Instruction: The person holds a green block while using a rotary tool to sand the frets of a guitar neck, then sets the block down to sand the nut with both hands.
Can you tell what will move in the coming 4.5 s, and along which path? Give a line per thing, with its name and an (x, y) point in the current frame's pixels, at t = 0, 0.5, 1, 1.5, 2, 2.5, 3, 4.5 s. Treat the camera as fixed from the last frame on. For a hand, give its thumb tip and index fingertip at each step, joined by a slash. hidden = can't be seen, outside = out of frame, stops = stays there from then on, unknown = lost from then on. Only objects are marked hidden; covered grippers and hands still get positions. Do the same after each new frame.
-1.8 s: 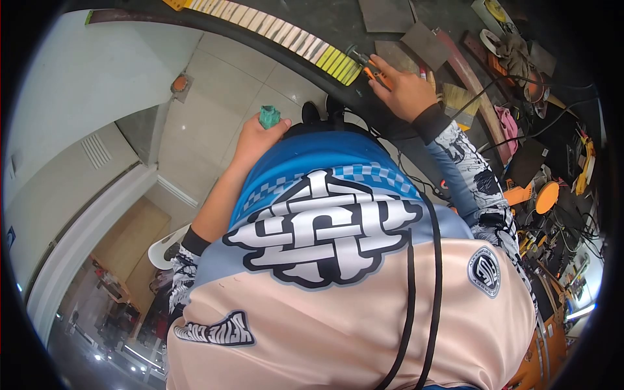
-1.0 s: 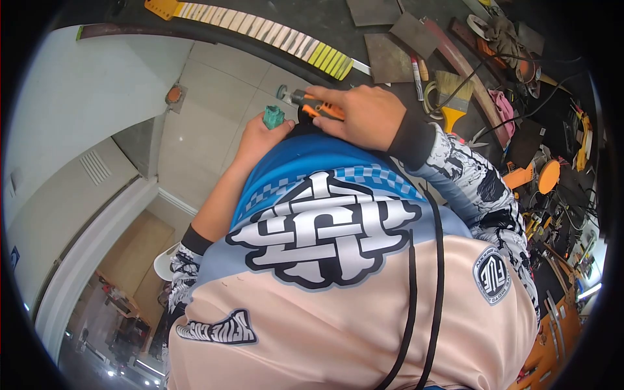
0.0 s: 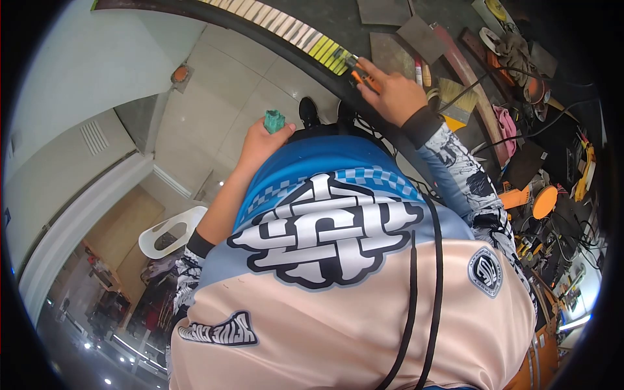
orange and black rotary tool: (371, 83) (383, 77) (335, 118) (376, 91) (376, 87) (380, 87) (339, 118) (406, 82)
left hand: (294, 125)/(284, 130) (296, 124)/(287, 129) (303, 125)/(294, 128) (300, 124)/(291, 130) (300, 124)/(291, 129) (302, 123)/(293, 128) (305, 125)/(298, 126) (295, 121)/(286, 125)
right hand: (364, 88)/(362, 60) (371, 85)/(369, 56) (330, 128)/(320, 101) (369, 97)/(366, 69) (370, 92)/(368, 64) (368, 95)/(366, 65) (332, 131)/(323, 102) (396, 84)/(402, 61)

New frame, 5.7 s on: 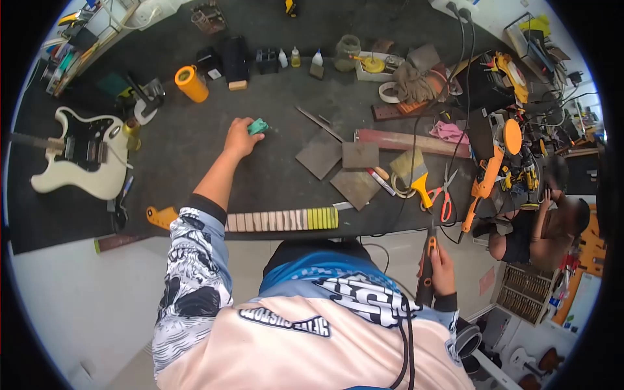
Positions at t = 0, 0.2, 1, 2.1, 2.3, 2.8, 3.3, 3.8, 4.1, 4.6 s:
green polishing compound block: (257, 127) (267, 102) (321, 86) stops
orange and black rotary tool: (427, 269) (417, 293) (424, 244) (273, 291) (263, 298) (248, 297) (270, 287) (235, 249) (217, 227) (230, 211)
left hand: (261, 136)/(253, 123) (268, 111)/(264, 99) (340, 181)/(337, 157) (308, 321)/(280, 285) (297, 328)/(270, 290) (266, 331)/(253, 288) (264, 320)/(243, 279) (253, 300)/(231, 261) (248, 260)/(223, 231) (263, 232)/(246, 214)
right hand: (432, 251)/(427, 244) (424, 281)/(418, 279) (443, 228)/(428, 221) (251, 283)/(250, 273) (239, 289)/(239, 278) (218, 283)/(221, 270) (242, 282)/(242, 257) (203, 236)/(208, 229) (185, 215)/(188, 205) (201, 207)/(205, 196)

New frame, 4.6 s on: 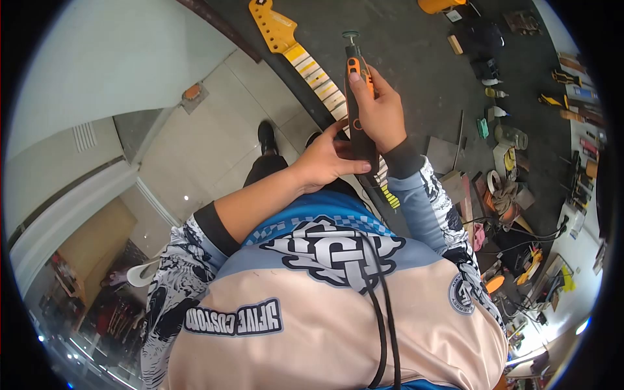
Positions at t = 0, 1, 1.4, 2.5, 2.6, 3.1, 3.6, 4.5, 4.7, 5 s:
orange and black rotary tool: (360, 112) (342, 85) (309, 86) (301, 91) (301, 91) (310, 84) (314, 81) (302, 97) (304, 99) (306, 104)
left hand: (365, 166)/(353, 126) (319, 102)/(317, 94) (290, 78)/(304, 86) (285, 80)/(295, 90) (285, 80)/(294, 90) (295, 70)/(300, 83) (298, 69)/(302, 81) (286, 86)/(292, 97) (289, 89)/(295, 100) (291, 94)/(297, 105)
right hand: (351, 75)/(354, 67) (318, 73)/(332, 53) (292, 89)/(302, 64) (285, 95)/(295, 68) (285, 95)/(295, 68) (294, 86)/(304, 62) (297, 84)/(306, 60) (287, 101)/(296, 75) (288, 104)/(298, 77) (291, 108)/(300, 83)

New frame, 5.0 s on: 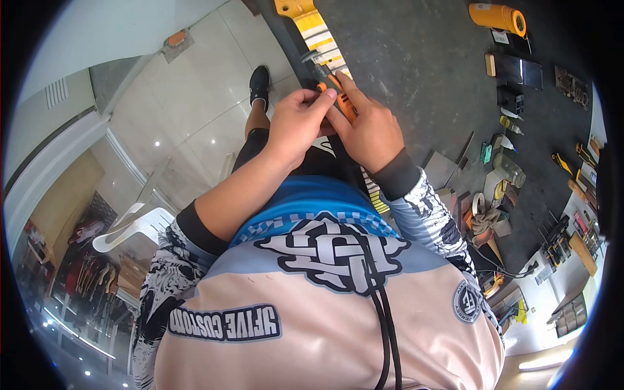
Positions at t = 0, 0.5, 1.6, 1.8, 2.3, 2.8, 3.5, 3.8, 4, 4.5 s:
orange and black rotary tool: (345, 105) (348, 107) (367, 100) (355, 105) (348, 122) (355, 126) (382, 116) (376, 116) (367, 116) (351, 133)
left hand: (331, 89)/(330, 99) (334, 90)/(332, 101) (355, 83)/(352, 93) (344, 87)/(341, 98) (335, 105)/(334, 113) (344, 110)/(340, 118) (372, 100)/(367, 108) (367, 100)/(362, 109) (358, 102)/(354, 111) (340, 117)/(336, 125)
right hand: (328, 107)/(342, 75) (331, 107)/(347, 77) (350, 101)/(365, 71) (339, 104)/(354, 74) (333, 123)/(347, 91) (338, 127)/(355, 96) (366, 116)/(380, 87) (360, 116)/(375, 86) (351, 118)/(366, 88) (336, 135)/(349, 103)

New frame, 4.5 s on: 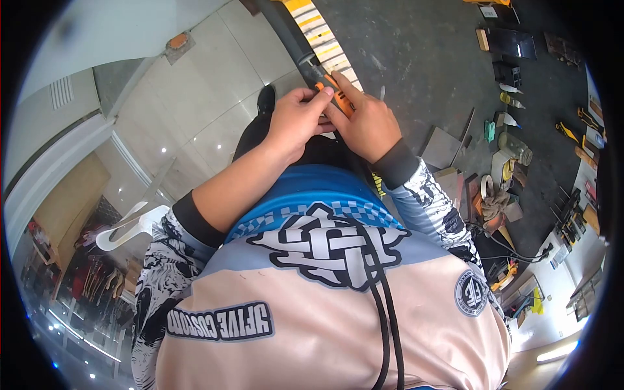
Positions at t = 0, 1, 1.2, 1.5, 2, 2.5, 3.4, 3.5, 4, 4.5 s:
orange and black rotary tool: (342, 103) (343, 101) (346, 99) (349, 97) (363, 88) (358, 91) (344, 114) (344, 115) (351, 107) (360, 102)
left hand: (329, 87)/(328, 98) (330, 84)/(328, 95) (332, 82)/(330, 94) (338, 80)/(335, 92) (353, 71)/(349, 84) (346, 74)/(343, 87) (331, 98)/(329, 108) (332, 97)/(330, 107) (340, 91)/(337, 102) (350, 86)/(347, 97)
right hand: (327, 105)/(338, 74) (324, 100)/(339, 73) (327, 98)/(343, 73) (332, 96)/(348, 71) (346, 86)/(360, 63) (340, 90)/(354, 65) (329, 115)/(341, 87) (330, 115)/(342, 87) (336, 107)/(350, 80) (344, 101)/(359, 76)

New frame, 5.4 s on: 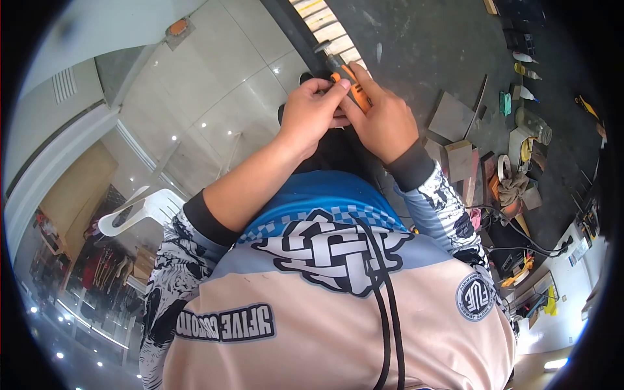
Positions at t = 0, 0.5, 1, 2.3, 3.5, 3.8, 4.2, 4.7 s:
orange and black rotary tool: (359, 96) (349, 87) (357, 82) (360, 99) (360, 92) (368, 91) (378, 86) (382, 98)
left hand: (339, 75)/(338, 85) (332, 68)/(331, 80) (343, 65)/(340, 77) (347, 81)/(343, 90) (346, 76)/(344, 88) (353, 73)/(351, 85) (363, 68)/(360, 81) (372, 83)/(365, 91)
right hand: (338, 92)/(351, 60) (329, 87)/(344, 56) (339, 82)/(354, 53) (343, 102)/(357, 66) (345, 97)/(358, 62) (351, 94)/(366, 59) (361, 89)/(375, 55) (366, 101)/(380, 65)

